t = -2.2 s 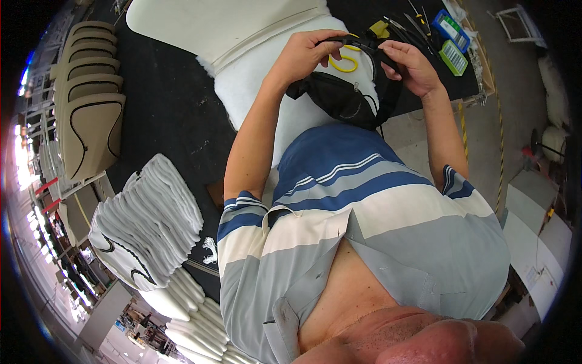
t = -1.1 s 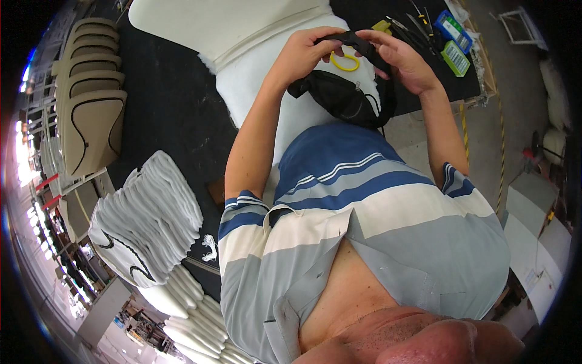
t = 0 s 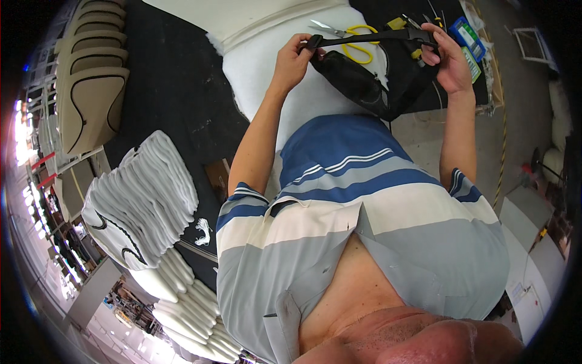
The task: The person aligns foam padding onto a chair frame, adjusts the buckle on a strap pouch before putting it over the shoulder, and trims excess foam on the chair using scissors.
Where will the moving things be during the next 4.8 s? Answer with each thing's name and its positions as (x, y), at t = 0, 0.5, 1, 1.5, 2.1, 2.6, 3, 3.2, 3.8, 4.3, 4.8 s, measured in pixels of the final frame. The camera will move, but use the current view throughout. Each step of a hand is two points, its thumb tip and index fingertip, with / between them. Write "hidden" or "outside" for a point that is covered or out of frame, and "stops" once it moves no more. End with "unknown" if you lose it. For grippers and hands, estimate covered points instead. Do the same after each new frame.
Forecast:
black waist pouch with strap: (355, 80) (373, 73) (364, 77) (362, 78) (358, 78) (359, 79) (358, 78) (357, 78) (357, 79) (356, 84) (354, 86)
left hand: (314, 47)/(318, 41) (326, 50)/(323, 36) (331, 55)/(322, 41) (328, 55)/(321, 42) (322, 52)/(316, 42) (319, 49)/(313, 39) (319, 48)/(313, 39) (319, 50)/(313, 39) (329, 57)/(322, 43) (330, 65)/(325, 43) (323, 73)/(321, 52)
right hand: (437, 35)/(421, 26) (466, 34)/(448, 20) (454, 29)/(438, 17) (449, 30)/(434, 22) (443, 31)/(429, 23) (443, 29)/(428, 20) (446, 29)/(429, 18) (444, 28)/(428, 21) (405, 46)/(405, 42) (339, 65)/(332, 42) (350, 68)/(341, 49)

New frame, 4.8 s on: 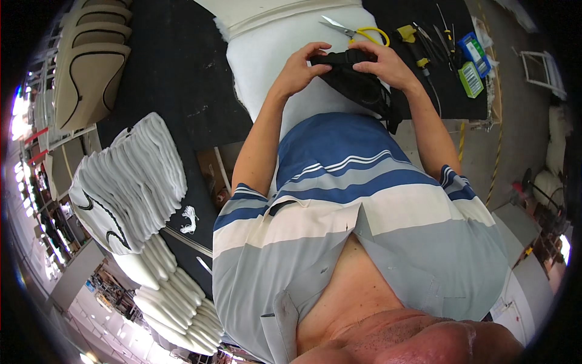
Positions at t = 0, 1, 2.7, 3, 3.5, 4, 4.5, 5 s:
left hand: (329, 70)/(330, 48) (328, 65)/(331, 47) (327, 56)/(336, 53) (321, 55)/(329, 48) (321, 54)/(327, 47) (316, 51)/(323, 41) (330, 60)/(322, 41) (333, 61)/(328, 44)
right hand: (357, 68)/(350, 48) (355, 70)/(350, 49) (358, 65)/(361, 67) (350, 54)/(345, 57) (346, 53)/(347, 58) (339, 59)/(333, 45) (343, 47)/(343, 57) (357, 42)/(354, 56)

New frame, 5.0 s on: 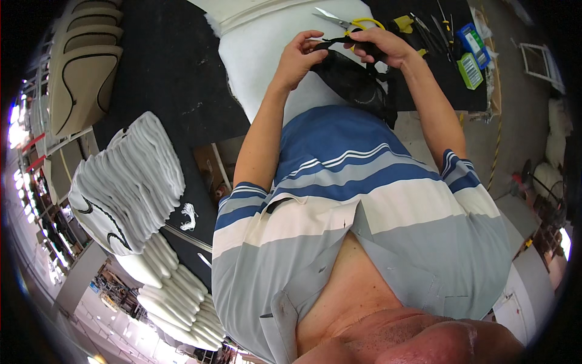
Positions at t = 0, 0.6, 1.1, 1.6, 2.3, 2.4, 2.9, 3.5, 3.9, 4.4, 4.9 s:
left hand: (327, 54)/(322, 36) (322, 50)/(323, 42) (332, 60)/(335, 47) (322, 52)/(324, 43) (328, 46)/(334, 44) (338, 47)/(342, 48) (333, 46)/(334, 54) (351, 56)/(353, 61) (350, 51)/(354, 60) (329, 33)/(341, 40) (313, 31)/(324, 38)
right hand: (351, 34)/(349, 48) (357, 41)/(356, 51) (368, 56)/(362, 39) (376, 61)/(368, 42) (382, 47)/(371, 30) (380, 44)/(371, 28) (385, 56)/(373, 37) (380, 55)/(366, 44) (390, 18)/(371, 25) (390, 38)/(375, 39) (414, 36)/(403, 36)

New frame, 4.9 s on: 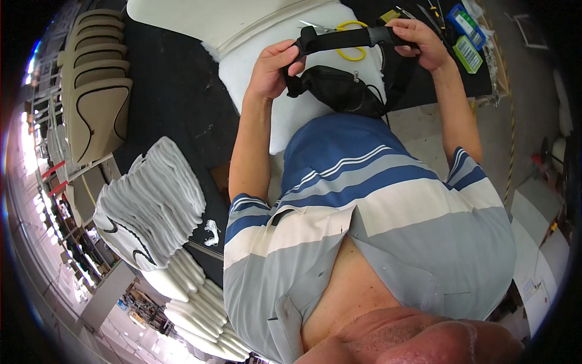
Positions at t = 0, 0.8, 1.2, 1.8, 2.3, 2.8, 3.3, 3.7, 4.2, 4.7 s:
left hand: (294, 46)/(307, 50) (296, 51)/(321, 46) (302, 52)/(325, 48) (311, 53)/(325, 51) (308, 50)/(321, 51) (323, 46)/(327, 58) (288, 32)/(299, 57) (283, 32)/(300, 55) (292, 38)/(297, 56) (298, 40)/(305, 54)
right hand: (395, 29)/(385, 32) (376, 41)/(363, 30) (345, 44)/(329, 14) (339, 64)/(333, 47) (353, 60)/(349, 43) (363, 52)/(340, 41) (367, 26)/(356, 55) (375, 32)/(368, 47) (372, 24)/(378, 49) (365, 43)/(359, 53)

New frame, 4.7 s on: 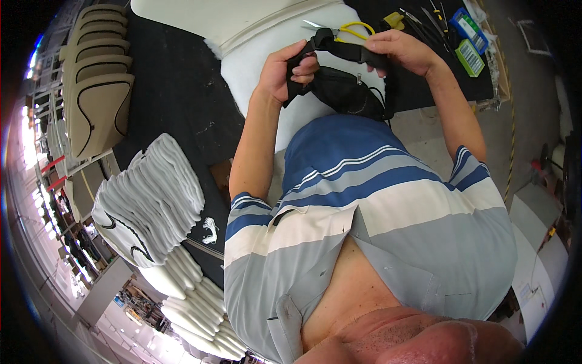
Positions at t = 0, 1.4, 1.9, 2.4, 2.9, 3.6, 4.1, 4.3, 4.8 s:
black waist pouch with strap: (346, 92) (343, 91) (343, 93) (346, 93) (353, 67) (347, 92) (346, 95) stops
left hand: (300, 40)/(307, 54) (279, 37)/(290, 49) (286, 36)/(304, 50) (276, 35)/(296, 46) (298, 39)/(297, 28) (332, 60)/(332, 41) (316, 67)/(328, 53) (302, 73)/(323, 49) (308, 59)/(310, 41)
right hand: (366, 44)/(361, 54) (377, 19)/(371, 22) (394, 20)/(381, 21) (394, 18)/(379, 24) (466, 14)/outside (393, 49)/(370, 27) (345, 73)/(327, 35) (345, 72)/(332, 45) (353, 65)/(347, 37)

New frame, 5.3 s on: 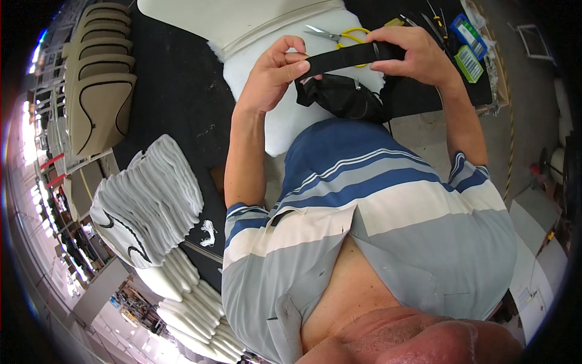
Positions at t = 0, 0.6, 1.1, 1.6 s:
left hand: (309, 64)/(306, 51) (315, 61)/(320, 47) (355, 71)/(358, 56) (324, 57)/(335, 60)
right hand: (377, 67)/(370, 40) (376, 72)/(371, 44) (357, 81)/(340, 36) (373, 33)/(363, 55)

